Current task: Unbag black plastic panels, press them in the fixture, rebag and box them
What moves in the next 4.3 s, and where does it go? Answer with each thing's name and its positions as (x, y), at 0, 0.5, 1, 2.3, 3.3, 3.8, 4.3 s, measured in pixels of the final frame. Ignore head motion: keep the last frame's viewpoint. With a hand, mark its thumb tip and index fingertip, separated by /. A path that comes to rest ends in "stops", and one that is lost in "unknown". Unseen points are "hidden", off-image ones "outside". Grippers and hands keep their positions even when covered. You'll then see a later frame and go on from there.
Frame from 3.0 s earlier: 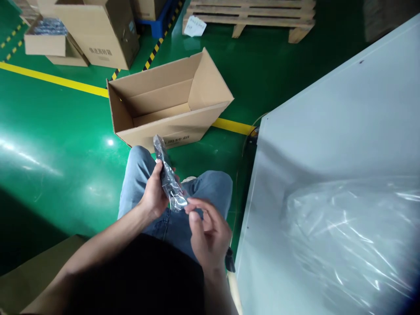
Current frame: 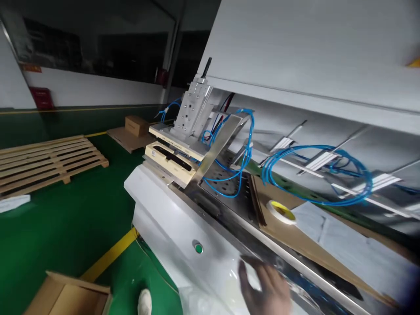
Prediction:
right hand: (222, 245)/(220, 244) (168, 155)/(170, 152) (171, 155)/(172, 156) (176, 172)/(185, 165) (176, 170)/(184, 166) (175, 173)/(184, 165) (231, 281)/(235, 263)

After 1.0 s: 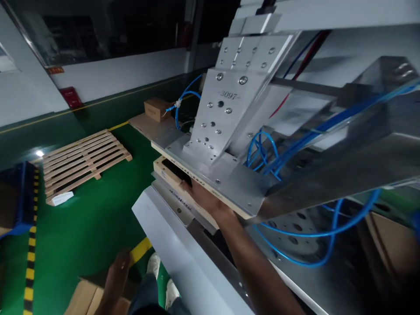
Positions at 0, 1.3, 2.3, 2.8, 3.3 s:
left hand: (134, 241)/(136, 239) (173, 177)/(172, 167) (173, 174)/(174, 168) (162, 184)/(166, 171) outside
right hand: (185, 178)/(187, 175) (194, 204)/(209, 194) (192, 202)/(206, 193) (190, 209)/(205, 196) outside

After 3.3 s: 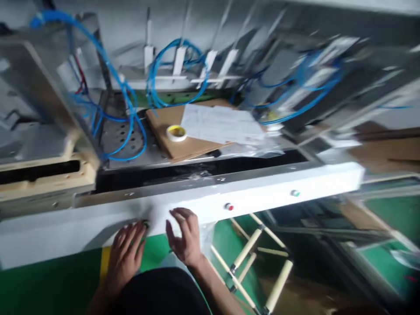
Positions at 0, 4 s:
left hand: (139, 240)/(144, 226) outside
right hand: (173, 223)/(168, 211) (159, 307)/(158, 305)

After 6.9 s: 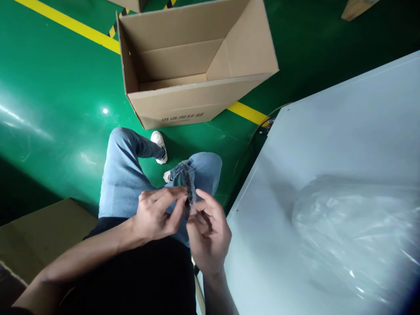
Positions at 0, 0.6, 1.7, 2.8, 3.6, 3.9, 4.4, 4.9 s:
black plastic panel: (187, 186) (185, 186) (189, 172) (179, 170) (172, 176) (173, 175) (172, 174) (174, 181)
small clear plastic bag: (188, 186) (191, 191) (192, 170) (179, 173) (187, 156) (193, 158) (191, 163) (206, 170)
left hand: (182, 197)/(190, 196) (177, 189)/(180, 192) (161, 171)/(167, 179) (175, 188)/(177, 174) (173, 184)/(173, 166) (169, 186)/(173, 165) (168, 185)/(172, 166) (165, 190)/(175, 171)
right hand: (191, 210)/(196, 188) (199, 216)/(204, 198) (205, 204)/(204, 190) (184, 206)/(172, 204) (186, 183)/(203, 168) (196, 173)/(193, 172) (205, 177)/(217, 164) (219, 165)/(220, 169)

